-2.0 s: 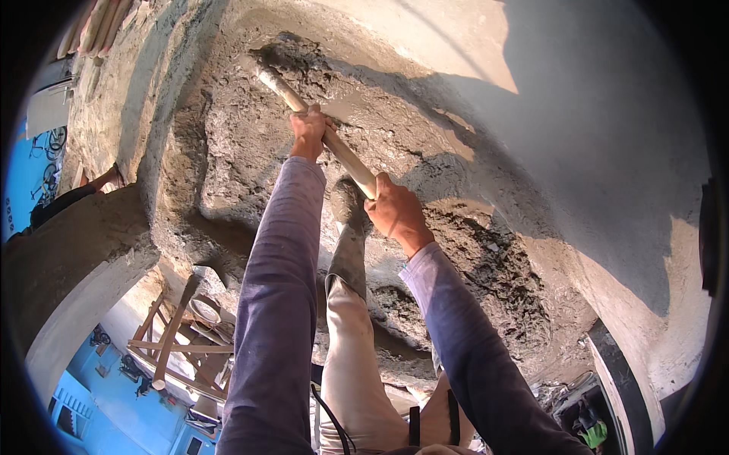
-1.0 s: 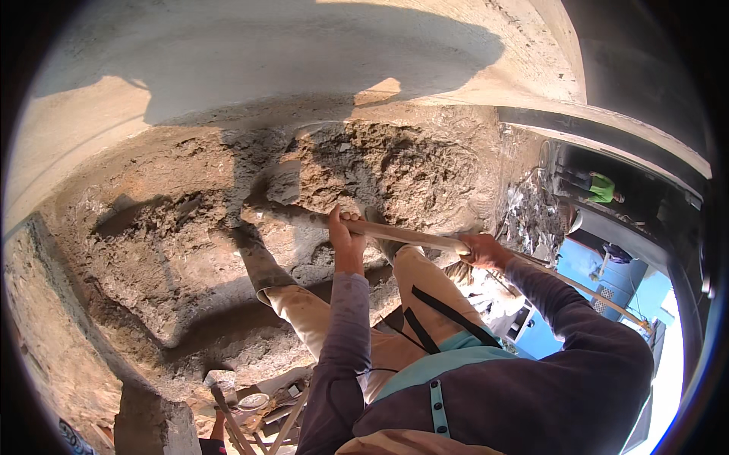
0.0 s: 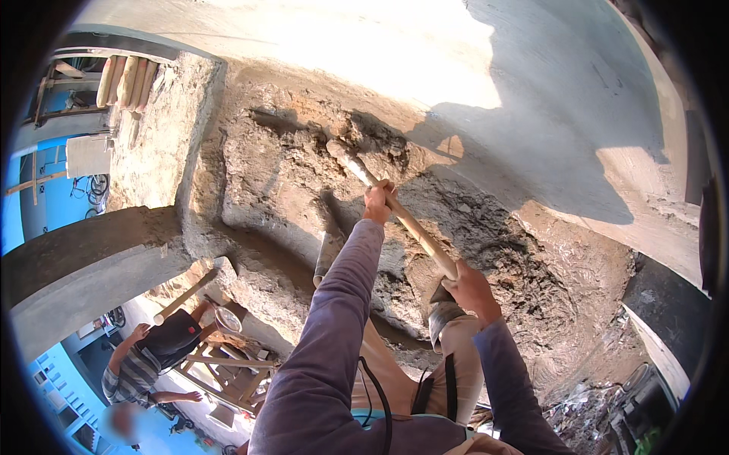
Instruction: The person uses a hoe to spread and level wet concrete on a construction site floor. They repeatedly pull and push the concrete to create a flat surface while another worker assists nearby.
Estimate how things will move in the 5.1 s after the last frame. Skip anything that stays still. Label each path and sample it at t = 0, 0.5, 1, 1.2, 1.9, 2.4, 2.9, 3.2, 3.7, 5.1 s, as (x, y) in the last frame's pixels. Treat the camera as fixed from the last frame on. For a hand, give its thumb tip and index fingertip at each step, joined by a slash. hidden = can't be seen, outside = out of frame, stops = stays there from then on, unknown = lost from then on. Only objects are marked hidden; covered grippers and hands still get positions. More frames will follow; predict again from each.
wooden-handled hoe: (374, 184) (427, 269) (251, 141) (307, 173) (461, 301) (225, 126) (279, 135) (325, 167) (468, 296) (354, 149)
left hand: (398, 185)/(396, 187) (431, 261)/(428, 270) (285, 150)/(281, 146) (343, 184)/(342, 188) (486, 313)/(482, 321) (241, 122)/(240, 128) (308, 153)/(296, 146) (363, 184)/(355, 186) (487, 298)/(484, 307) (379, 157)/(371, 159)
right hand: (450, 284)/(462, 271) (486, 393)/(495, 388) (269, 173)/(276, 171) (325, 208)/(330, 209) (504, 421)/(515, 415) (299, 182)/(303, 173) (305, 173)/(316, 167) (363, 222)/(377, 215) (519, 413)/(530, 407) (396, 216)/(409, 204)

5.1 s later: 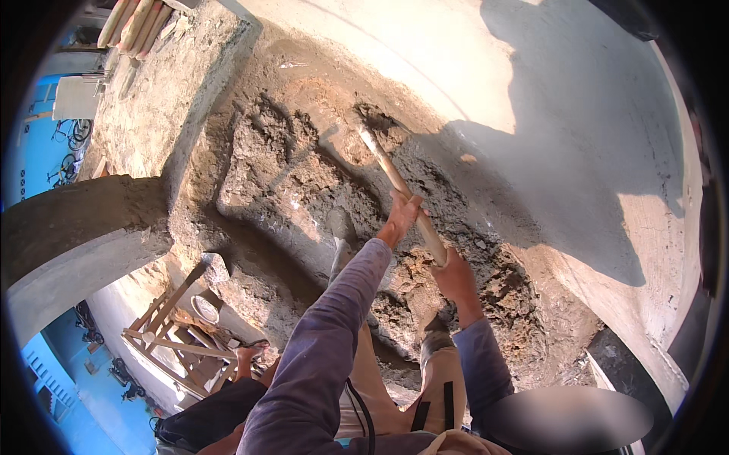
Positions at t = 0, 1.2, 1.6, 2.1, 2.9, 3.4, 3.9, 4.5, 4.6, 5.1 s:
wooden-handled hoe: (395, 179) (276, 100) (319, 141) (310, 115) (470, 281) (427, 334) (392, 223) (495, 377) (486, 398) (358, 264)
left hand: (422, 195)/(407, 190) (307, 102)/(303, 108) (359, 161)/(354, 160) (327, 121)/(322, 128) (478, 283)/(477, 286) (439, 325)/(435, 334) (386, 235)/(382, 236) (500, 370)/(495, 376) (497, 386)/(491, 393) (361, 229)/(358, 246)
right hand: (432, 267)/(446, 255) (344, 135)/(342, 130) (389, 217)/(394, 201) (351, 170)/(356, 163) (488, 381)/(498, 376) (447, 424)/(453, 412) (379, 289)/(379, 285) (463, 454)/(466, 448) outside (355, 353)/(359, 355)

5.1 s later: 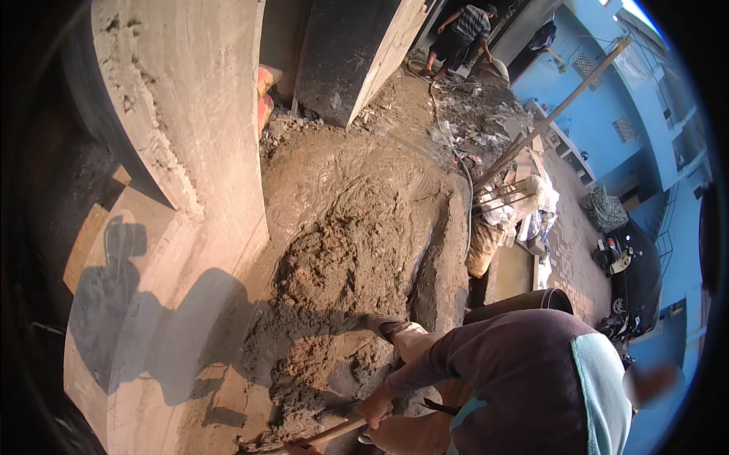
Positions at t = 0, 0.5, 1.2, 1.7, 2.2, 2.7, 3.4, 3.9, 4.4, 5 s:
wooden-handled hoe: (303, 441) (306, 415) (395, 275) (308, 447) (338, 378) (387, 259) (272, 410) (339, 285) (367, 342) (363, 300)
left hand: (284, 437)/(297, 437) (316, 410)/(321, 413) (397, 263)/(403, 263) (319, 436)/(325, 437) (354, 355)/(356, 362) (378, 255)/(384, 252) (283, 395)/(281, 407) (347, 272)/(347, 277) (356, 336)/(365, 338) (360, 296)/(365, 296)
right hand: (378, 427)/(380, 422) (350, 421)/(344, 422) (501, 236)/(493, 230) (380, 432)/(379, 429) (386, 364)/(389, 358) (484, 196)/(477, 191) (314, 408)/(318, 402) (431, 270)/(434, 268) (463, 281)/(455, 275) (465, 276)/(466, 273)

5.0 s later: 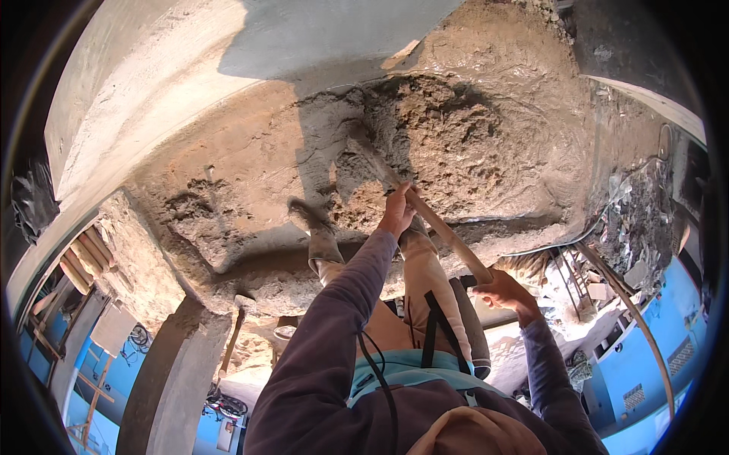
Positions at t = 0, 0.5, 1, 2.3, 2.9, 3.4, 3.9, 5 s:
wooden-handled hoe: (404, 191) (396, 222) (203, 242) (318, 198) (450, 212) (171, 222) (187, 214) (472, 207)
left hand: (408, 182)/(412, 186) (393, 203)/(398, 213) (193, 239)/(200, 238) (346, 192)/(344, 195) (456, 210)/(461, 219) (186, 212)/(178, 224) (212, 192)/(209, 199) (480, 205)/(482, 212)
right hand: (477, 292)/(481, 291) (536, 272)/(539, 263) (304, 264)/(302, 251) (350, 246)/(357, 246) (557, 305)/(564, 294) (229, 236)/(232, 233) (225, 217)/(227, 216) (549, 309)/(558, 298)

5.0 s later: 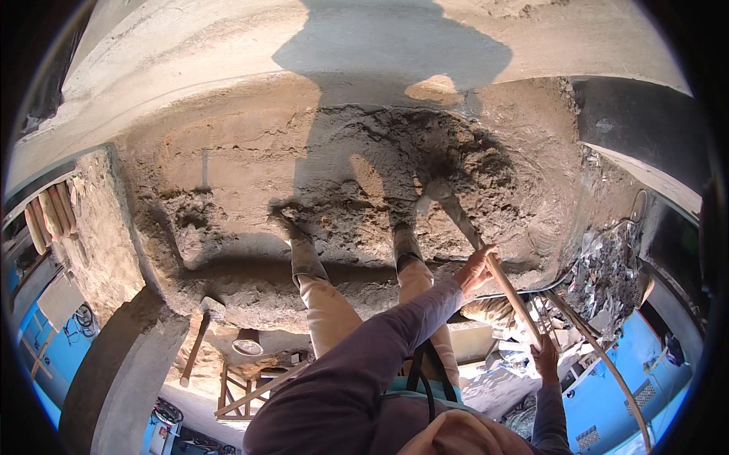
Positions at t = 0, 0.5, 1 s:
wooden-handled hoe: (478, 245) (230, 187) (202, 242)
left hand: (490, 242)/(489, 250) (245, 186)/(246, 189) (218, 239)/(212, 241)
right hand: (533, 343)/(543, 333) (306, 286)/(313, 274) (224, 295)/(229, 295)

